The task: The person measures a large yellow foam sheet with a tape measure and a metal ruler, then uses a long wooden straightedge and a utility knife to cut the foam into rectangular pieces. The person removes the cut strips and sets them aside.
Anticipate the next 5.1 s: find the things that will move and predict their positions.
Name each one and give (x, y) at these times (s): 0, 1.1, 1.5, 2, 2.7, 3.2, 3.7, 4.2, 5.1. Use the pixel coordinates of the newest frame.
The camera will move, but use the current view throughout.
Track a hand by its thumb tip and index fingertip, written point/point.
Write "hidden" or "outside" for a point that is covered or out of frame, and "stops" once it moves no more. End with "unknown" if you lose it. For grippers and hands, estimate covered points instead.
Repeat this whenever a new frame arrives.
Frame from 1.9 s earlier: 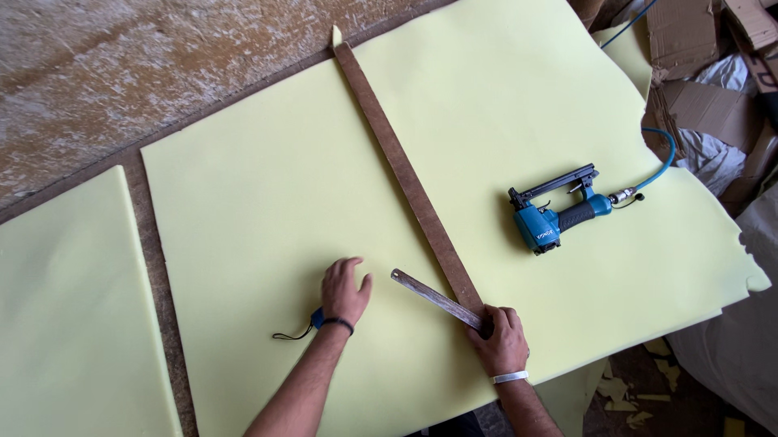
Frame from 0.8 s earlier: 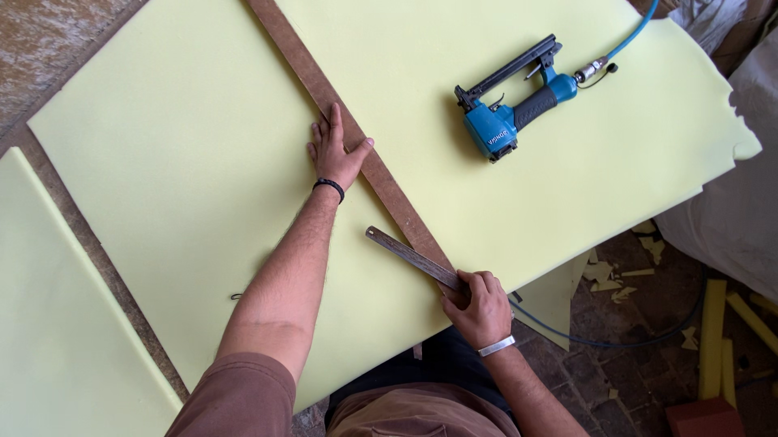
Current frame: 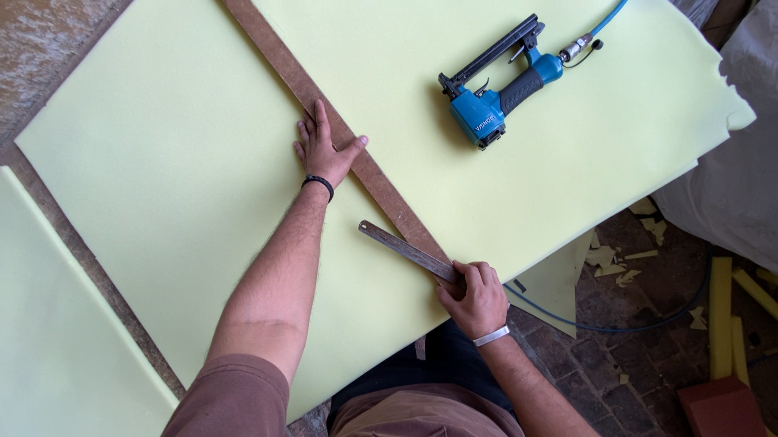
long wooden straightedge: (373, 177) (353, 155) (353, 151) (338, 143) (227, 83) (224, 73) (331, 167) (400, 272) (418, 307)
metal ruler: (416, 255) (411, 257) (414, 251) (394, 88) outside outside (388, 218) (533, 406) (500, 299)
left hand: (368, 140)/(316, 101) (371, 144)/(325, 102) (373, 150)/(331, 100) (360, 150)/(311, 75) (364, 182)/(315, 111) (362, 178)/(317, 107) (363, 169)/(310, 95) (370, 198)/(358, 164) (352, 398)/(357, 389)
right hand: (442, 290)/(458, 265) (440, 293)/(458, 263) (451, 293)/(461, 264) (422, 173)/(419, 167) (273, 29)/(261, 5) (286, 42)/(271, 17) (431, 246)/(416, 218) (562, 414)/(548, 381) (542, 287)/(536, 290)

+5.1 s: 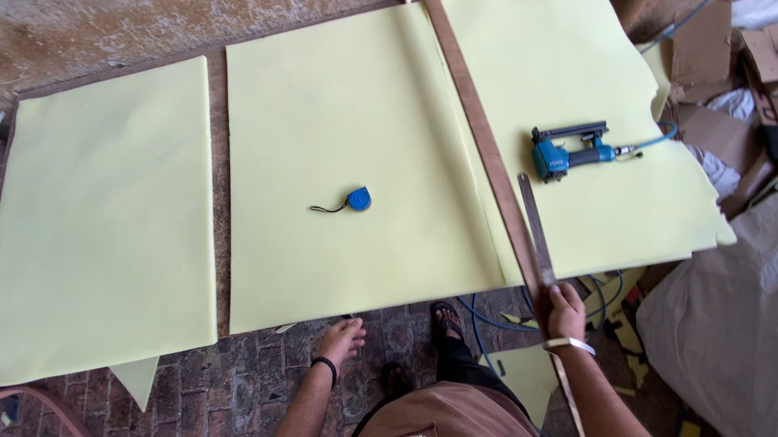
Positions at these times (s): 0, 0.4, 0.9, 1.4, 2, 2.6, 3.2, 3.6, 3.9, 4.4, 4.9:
long wooden straightedge: (501, 188) (530, 155) (483, 122) (474, 91) (474, 91) (474, 91) hidden hidden hidden hidden hidden
metal ruler: (537, 237) (572, 229) (489, 161) (493, 160) (493, 160) (493, 160) hidden hidden hidden hidden hidden
blue tape measure: (359, 199) (359, 199) (359, 199) (345, 198) (512, 178) hidden hidden hidden hidden hidden hidden
rectangular yellow foam sheet: (353, 164) (360, 149) (332, 156) (356, 149) (368, 148) (334, 188) (185, 181) (126, 150) (157, 179) (138, 179) (80, 169)
left hand: (357, 319)/(360, 320) (378, 297)/(381, 304) (361, 291)/(362, 297) (379, 286)/(386, 296) (406, 238)/(412, 251) (260, 298)/(256, 280) (3, 331)/outside (101, 339)/(91, 338) (149, 324)/(145, 333) (84, 291)/(84, 293) (81, 325)/(75, 331)
right hand: (551, 286)/(545, 289) (588, 275)/(585, 277) (503, 200)/(515, 185) (349, 212)/(334, 183) (500, 188)/(510, 168) (431, 111)/(418, 117) (145, 48)/(115, 29) (179, 99)/(172, 90) (212, 141)/(220, 138) (159, 109)/(151, 101) (144, 112)/(143, 103)

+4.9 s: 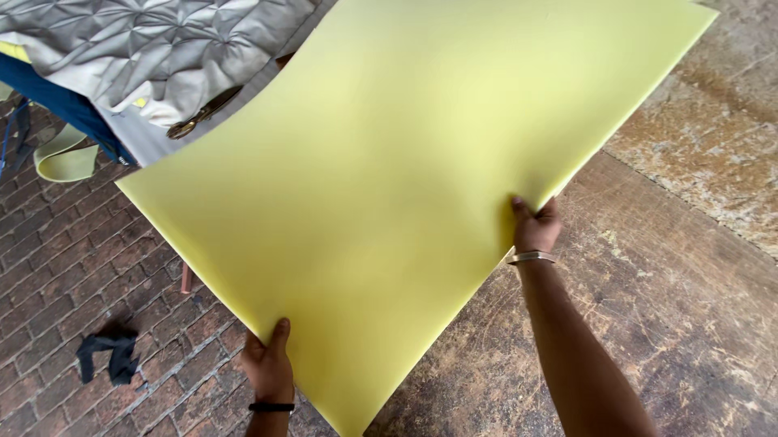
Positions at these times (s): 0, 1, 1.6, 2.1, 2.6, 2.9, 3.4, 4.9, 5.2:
rectangular yellow foam sheet: (407, 158) (405, 126) (378, 169) (264, 198) (18, 255) (62, 342) (122, 173) (415, 204) (415, 205)
left hand: (284, 323)/(276, 315) (210, 211)/(230, 201) (163, 195)/(156, 180) outside outside outside outside (310, 338)/(298, 341) (314, 329)/(300, 328)
right hand: (515, 199)/(524, 192) (517, 110)/(529, 97) (541, 57)/(552, 14) outside outside outside outside (511, 239)/(523, 241) (512, 229)/(525, 233)

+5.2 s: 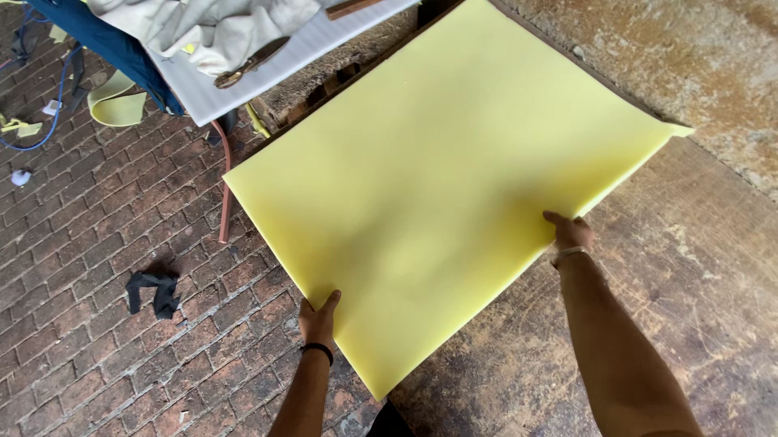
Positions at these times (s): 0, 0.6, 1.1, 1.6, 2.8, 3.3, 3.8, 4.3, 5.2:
rectangular yellow foam sheet: (450, 182) (489, 234) (608, 401) (544, 321) (558, 314) (564, 302) (549, 301) (551, 299) (562, 315)
left hand: (339, 295)/(323, 292) (349, 292)/(333, 268) (429, 264)/(435, 235) (408, 193)/(412, 173) (398, 196)/(400, 188) (400, 199)/(404, 181) (428, 185)/(436, 176) (429, 180)/(436, 168) (423, 187)/(424, 172)
right hand: (546, 216)/(558, 221) (588, 302)/(604, 294) outside outside outside outside outside outside outside

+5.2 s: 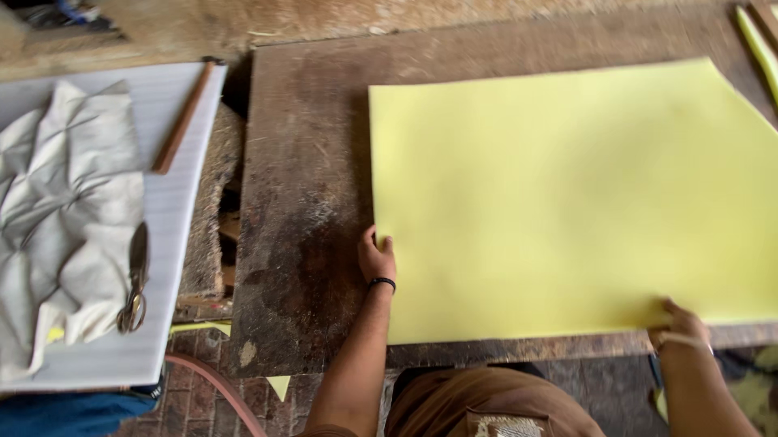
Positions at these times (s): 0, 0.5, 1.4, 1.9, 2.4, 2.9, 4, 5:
rectangular yellow foam sheet: (571, 200) (507, 193) (520, 203) (518, 208) (555, 181) (533, 179) (514, 188) (530, 191)
left hand: (387, 237)/(373, 227) (369, 237)/(357, 228) (370, 241)/(359, 231) (368, 250)/(349, 245) (385, 290)/(371, 283) (383, 288)/(365, 277) (377, 136)/(366, 118) (407, 152)/(409, 136)
right hand: (662, 292)/(669, 290) (641, 290)/(659, 302) (663, 312)/(661, 312) (659, 311)/(658, 318) (657, 295)/(657, 303) (568, 298)/(576, 285) (460, 303)/(472, 264) (384, 231)/(384, 203)

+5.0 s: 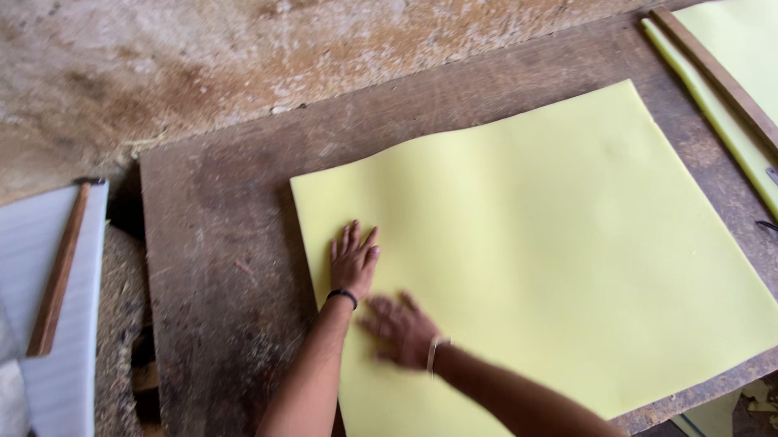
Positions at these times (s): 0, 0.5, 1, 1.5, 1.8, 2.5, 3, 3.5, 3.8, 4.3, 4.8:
metal ruler: outside outside outside outside outside outside (601, 311) (515, 347) (533, 336) (520, 356) (646, 289)
blue tape measure: outside outside outside outside outside outside (638, 321) (504, 367) (465, 397) (494, 407) (448, 370)
left hand: (378, 246)/(374, 223) (379, 255)/(366, 226) (375, 247)/(360, 221) (554, 310)/(519, 284) (590, 328)/(553, 296) (614, 349)/(584, 323) (632, 330)/(569, 307) (513, 361)/(499, 338) (446, 387)/(448, 355) (509, 416)/(491, 381) (402, 384)/(391, 384)
right hand: (375, 356)/(365, 316) (510, 189)/(532, 162) (647, 286)/(672, 264) outside outside outside (616, 343)/(619, 288) (532, 375)/(532, 335) (547, 369)/(534, 352) (508, 403)/(505, 401) (594, 311)/(610, 312)

